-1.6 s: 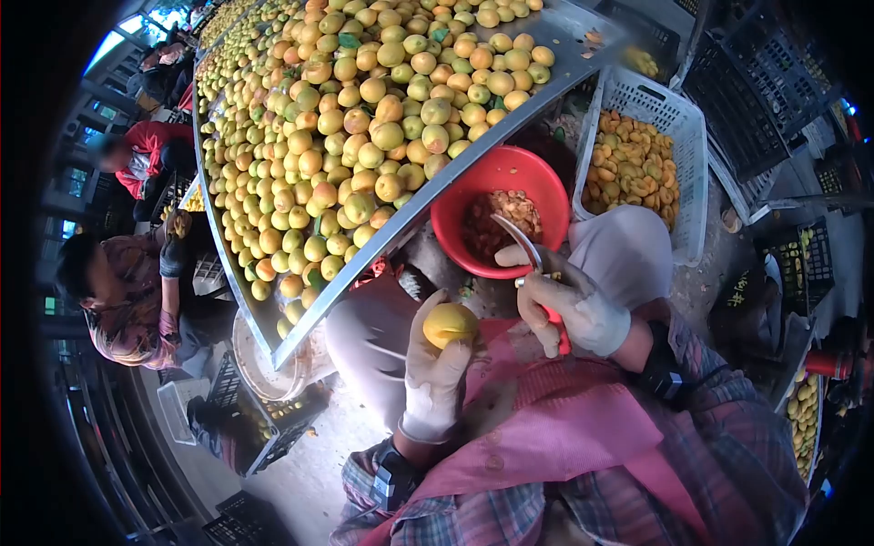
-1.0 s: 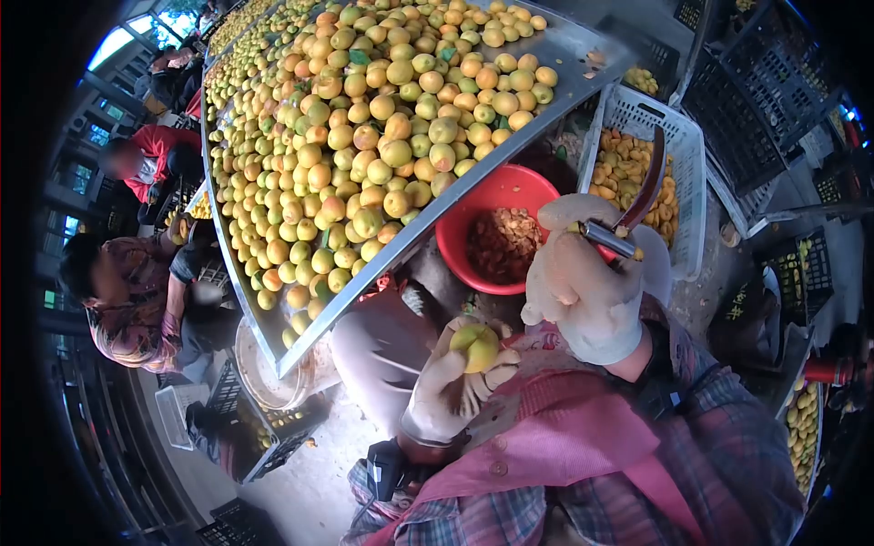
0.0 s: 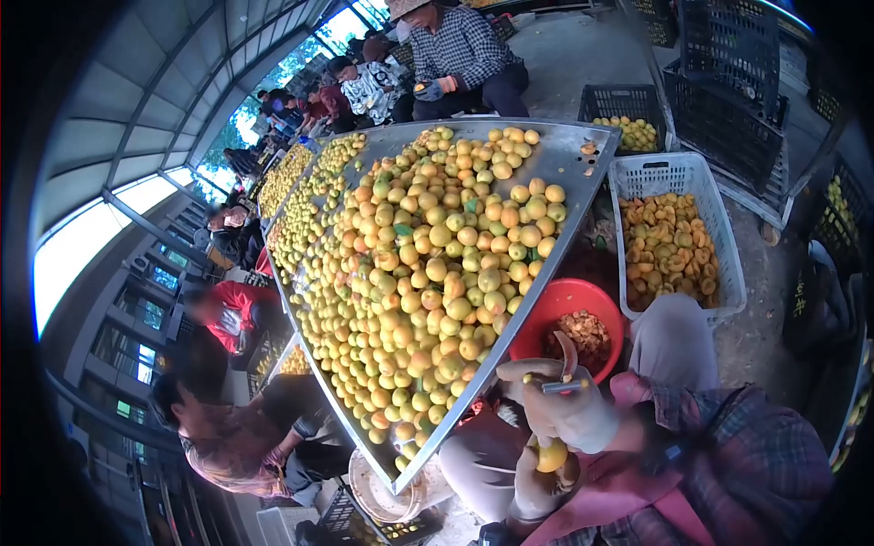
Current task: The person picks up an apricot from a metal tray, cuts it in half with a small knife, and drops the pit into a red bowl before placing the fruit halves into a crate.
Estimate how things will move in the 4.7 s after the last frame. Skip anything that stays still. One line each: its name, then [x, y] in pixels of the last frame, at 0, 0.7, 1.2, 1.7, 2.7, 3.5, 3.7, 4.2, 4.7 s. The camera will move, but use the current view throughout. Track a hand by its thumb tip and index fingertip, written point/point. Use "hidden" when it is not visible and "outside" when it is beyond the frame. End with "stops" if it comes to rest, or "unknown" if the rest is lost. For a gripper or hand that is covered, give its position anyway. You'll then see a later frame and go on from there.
red-handled curved knife: [565, 382] [538, 384] [540, 432] [549, 423] [565, 407] [587, 375] [565, 401] [594, 369] [605, 398]
yellow-green apricot: [549, 455] [556, 457] [558, 467] [550, 453] [537, 432] [557, 395] [535, 420] [546, 432] [552, 438]
left hand: [519, 451]/[555, 438] [576, 453]/[556, 436] [581, 432]/[593, 420] [507, 441]/[535, 420] [495, 426]/[520, 401] [554, 421]/[532, 392] [544, 428]/[528, 398] [564, 435]/[557, 421] [575, 436]/[562, 428]
right hand: [542, 400]/[513, 379] [511, 403]/[495, 388] [514, 445]/[494, 426] [548, 399]/[519, 379] [547, 413]/[537, 434] [569, 386]/[561, 398] [542, 420]/[536, 418] [557, 370]/[566, 394] [575, 417]/[549, 415]

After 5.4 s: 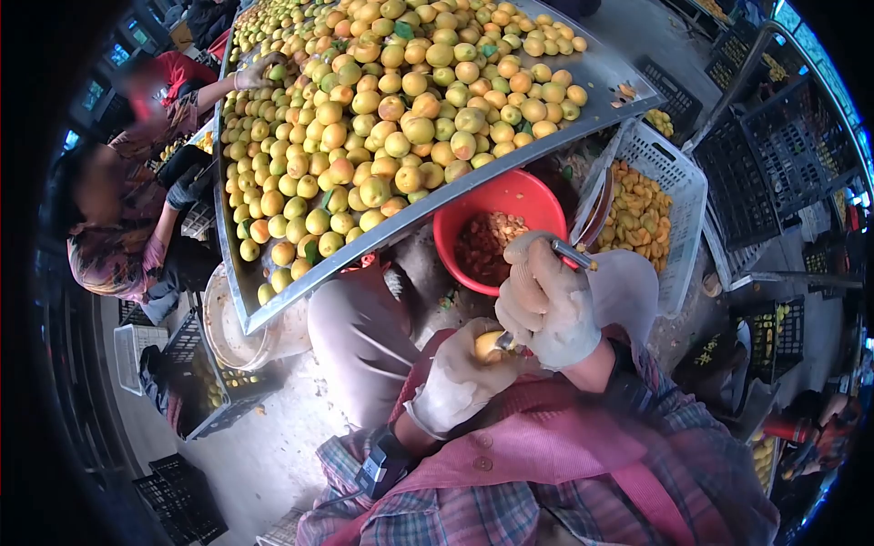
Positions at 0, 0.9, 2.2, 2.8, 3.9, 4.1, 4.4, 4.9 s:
red-handled curved knife: [576, 257] [559, 298] [633, 315] [618, 289] [603, 287] [603, 269] [581, 287] [572, 324]
yellow-green apricot: [492, 347] [500, 374] [491, 330] [486, 326] [491, 346] [493, 340] [505, 359] [500, 377]
left hand: [519, 359]/[502, 334] [485, 337]/[511, 352] [503, 349]/[507, 288] [506, 339]/[502, 302] [526, 354]/[508, 324] [507, 338]/[514, 320] [480, 325]/[512, 337] [507, 361]/[520, 357]
right hand: [540, 242]/[510, 257] [500, 325]/[492, 324] [593, 275]/[573, 324] [568, 262]/[570, 297] [550, 294]/[540, 310] [553, 268]/[539, 289] [508, 317]/[511, 313] [503, 349]/[510, 349]

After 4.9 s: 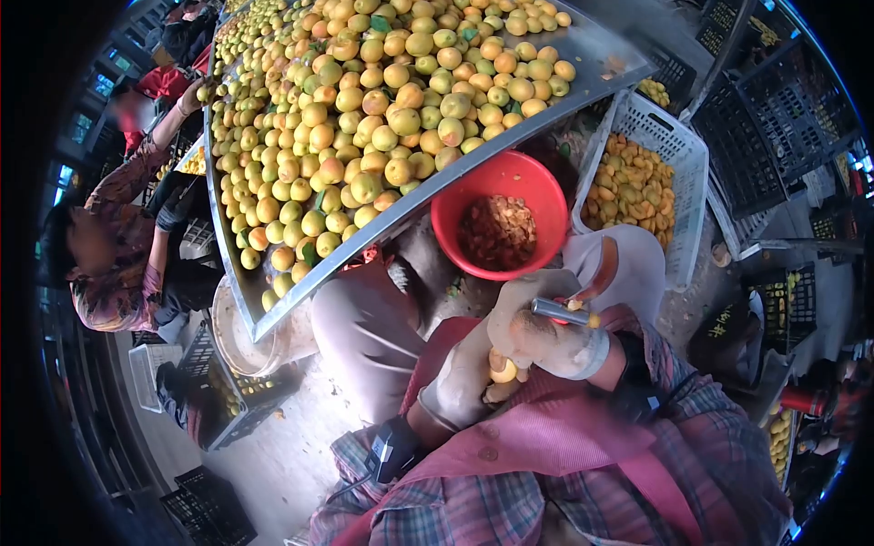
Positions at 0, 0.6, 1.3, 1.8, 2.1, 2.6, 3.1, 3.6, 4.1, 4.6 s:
red-handled curved knife: [568, 308] [585, 264] [589, 339] [598, 236] [591, 240] [609, 219] [490, 274] [492, 249] [490, 268] [631, 223]
yellow-green apricot: [503, 366] [498, 352] [490, 324] [499, 335] [506, 349] [493, 331] [447, 283] [429, 280] [460, 286] hidden
left hand: [508, 349]/[521, 344] [495, 333]/[518, 319] [522, 336]/[504, 297] [521, 350]/[518, 307] [485, 326]/[523, 323] [457, 307]/[502, 308] [450, 294]/[444, 266] [397, 268]/[434, 262] [437, 275]/[467, 265] [460, 279]/[482, 268]
right hand: [496, 339]/[505, 339] [525, 292]/[533, 307] [523, 324]/[525, 324] [568, 223]/[558, 274] [568, 228]/[554, 283] [577, 205]/[564, 254] [465, 285]/[460, 286] [470, 270]/[461, 251] [473, 287]/[468, 271] [635, 187]/[618, 185]

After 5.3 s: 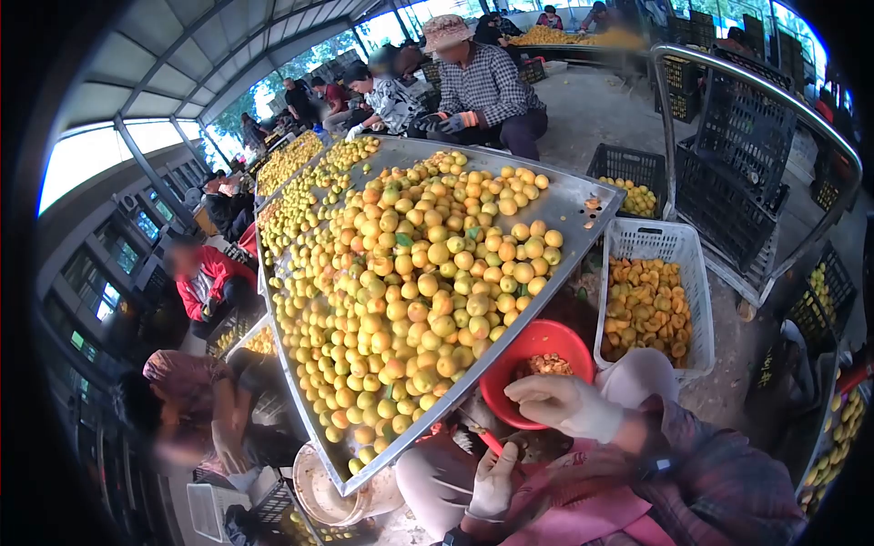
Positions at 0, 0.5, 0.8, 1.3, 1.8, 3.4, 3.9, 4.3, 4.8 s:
red-handled curved knife: [485, 435] [492, 436] [490, 439] [485, 437] [485, 438] [489, 440] [548, 420] [553, 405] [555, 390]
left hand: [513, 444]/[525, 438] [516, 445]/[529, 445] [513, 448]/[527, 446] [509, 449]/[523, 448] [509, 450]/[525, 452] [512, 451]/[527, 446] [552, 455]/[546, 435] [546, 448]/[547, 432] [617, 423]/[621, 409]
right hand: [521, 414]/[511, 397] [786, 478]/[786, 467] [721, 459]/[708, 451] [776, 514]/[771, 522] unknown

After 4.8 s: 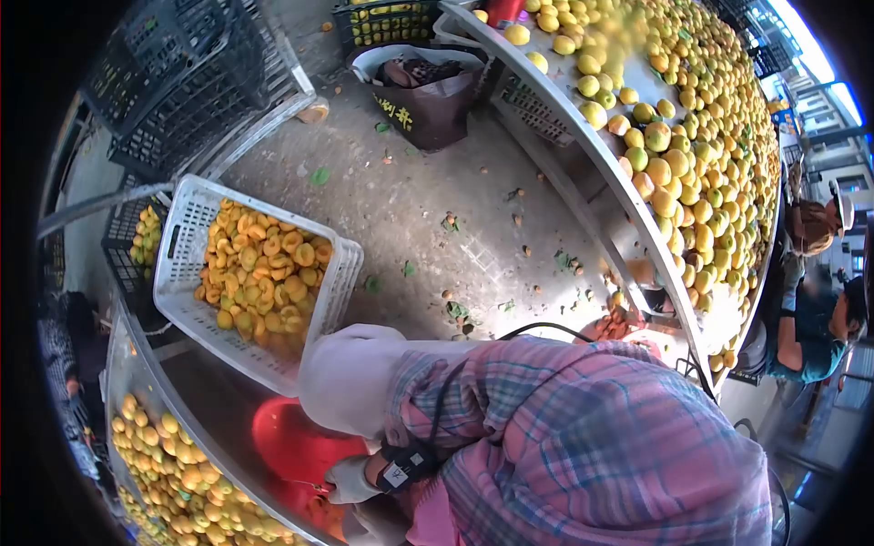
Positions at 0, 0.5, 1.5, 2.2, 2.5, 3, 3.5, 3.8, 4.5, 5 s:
red-handled curved knife: [325, 489] [324, 478] [213, 509] [191, 488] [191, 492] [183, 504] [191, 488] outside outside outside
yellow-orange apricot: hidden hidden hidden hidden hidden hidden [198, 489] outside outside outside
left hand: [366, 436]/[349, 421] [394, 490]/[374, 475] [356, 533]/[354, 519] [352, 516]/[359, 513] [347, 523]/[346, 511] [346, 523]/[348, 522] [351, 520]/[356, 519] [347, 545]/[336, 528] outside outside
right hand: [334, 496]/[336, 486] [330, 500]/[337, 500] [229, 523]/[230, 518] [200, 491]/[181, 485] [201, 495]/[185, 491] [202, 514]/[197, 509] [203, 494]/[189, 484] outside outside outside

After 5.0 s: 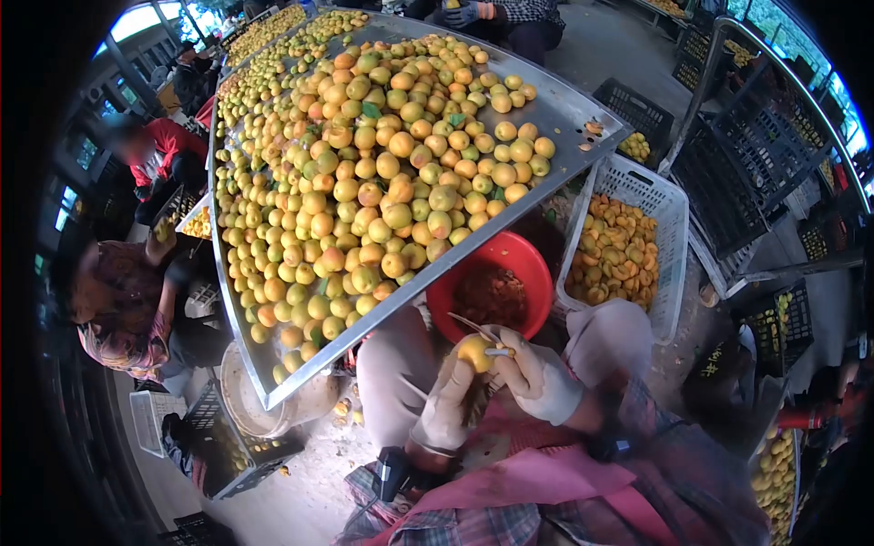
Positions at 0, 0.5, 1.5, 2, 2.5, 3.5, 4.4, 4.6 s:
red-handled curved knife: [497, 345] [471, 345] [492, 340] [501, 353] [503, 353] [497, 361] stops
yellow-orange apricot: [475, 354] [462, 354] [462, 345] [465, 345] [460, 343] [467, 355] stops
left hand: [459, 363]/[483, 339] [454, 366]/[471, 336] [459, 360]/[466, 328] [457, 359]/[462, 327] [443, 353]/[466, 326] [457, 366]/[469, 336] [480, 363]/[485, 334] [493, 366]/[477, 332]
right hand: [502, 362]/[491, 326] [482, 360]/[475, 326] [505, 330]/[503, 363] [499, 365]/[496, 324] [500, 369]/[497, 326] [499, 380]/[499, 336] [498, 376]/[498, 323] [499, 376]/[498, 323]

